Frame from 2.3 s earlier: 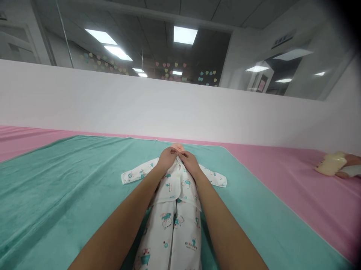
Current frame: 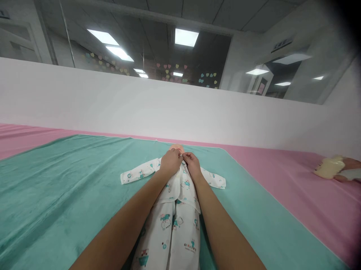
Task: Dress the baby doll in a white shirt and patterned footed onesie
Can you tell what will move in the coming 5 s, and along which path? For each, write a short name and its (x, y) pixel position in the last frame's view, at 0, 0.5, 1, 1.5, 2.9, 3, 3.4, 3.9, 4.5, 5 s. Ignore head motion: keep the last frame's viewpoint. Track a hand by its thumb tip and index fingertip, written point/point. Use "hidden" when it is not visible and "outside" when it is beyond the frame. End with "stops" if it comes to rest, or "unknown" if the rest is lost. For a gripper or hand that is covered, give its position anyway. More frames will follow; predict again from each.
left hand: (180, 156)/(180, 158) (182, 155)/(181, 154) (181, 155)/(181, 159) (181, 158)/(182, 156) (181, 160)/(181, 156) (181, 161)/(183, 158) (178, 160)/(181, 157) (173, 164)/(176, 160) (173, 157)/(175, 158) (177, 156)/(178, 157)
right hand: (184, 155)/(183, 156) (182, 157)/(182, 155) (183, 158)/(184, 155) (184, 159)/(184, 155) (186, 155)/(184, 155) (187, 155)/(186, 155) (187, 155)/(186, 155) (178, 160)/(176, 156) (180, 157)/(179, 157) (183, 157)/(181, 155)

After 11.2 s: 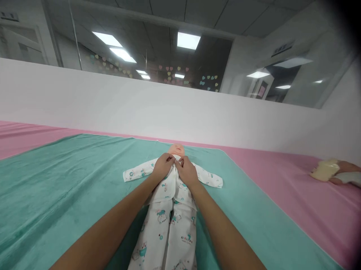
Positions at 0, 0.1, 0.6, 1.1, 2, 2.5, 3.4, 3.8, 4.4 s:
left hand: (174, 158)/(175, 161) (173, 165)/(175, 165) (172, 169)/(174, 165) (171, 169)/(175, 164) (170, 168)/(175, 165) (171, 169)/(176, 165) (171, 171)/(177, 168) (171, 170)/(178, 168) (174, 163)/(175, 162)
right hand: (178, 161)/(181, 162) (175, 169)/(181, 168) (175, 169)/(178, 172) (181, 169)/(179, 168) (180, 170)/(177, 168) (180, 168)/(177, 167) (178, 169)/(176, 166) stops

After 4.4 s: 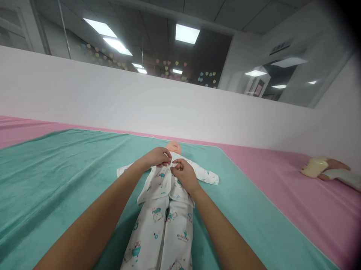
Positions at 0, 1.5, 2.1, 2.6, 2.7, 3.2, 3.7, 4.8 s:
left hand: (170, 160)/(171, 159) (172, 163)/(173, 159) (167, 173)/(171, 174) (168, 177)/(167, 178) (168, 175)/(168, 177) (169, 171)/(168, 175) (170, 171)/(167, 174) (164, 178)/(169, 173)
right hand: (174, 168)/(174, 163) (175, 166)/(176, 162) (171, 169)/(179, 178) (172, 171)/(174, 180) (172, 170)/(175, 180) (172, 169)/(173, 176) (171, 179)/(171, 175) (171, 181)/(171, 176)

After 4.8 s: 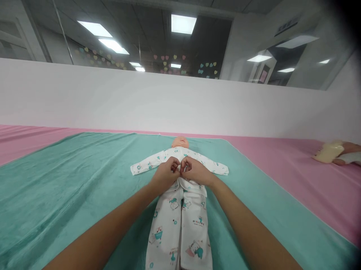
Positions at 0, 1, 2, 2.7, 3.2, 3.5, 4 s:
left hand: (177, 171)/(180, 167) (179, 166)/(178, 165) (168, 163)/(173, 164) (138, 162)/(134, 163) (140, 160)/(140, 160) (140, 159)/(139, 162) (132, 154)/(130, 153)
right hand: (184, 174)/(183, 169) (184, 167)/(184, 165) (202, 161)/(202, 161) (221, 162)/(225, 166) (223, 161)/(227, 168) (222, 161)/(224, 163) (228, 159)/(231, 155)

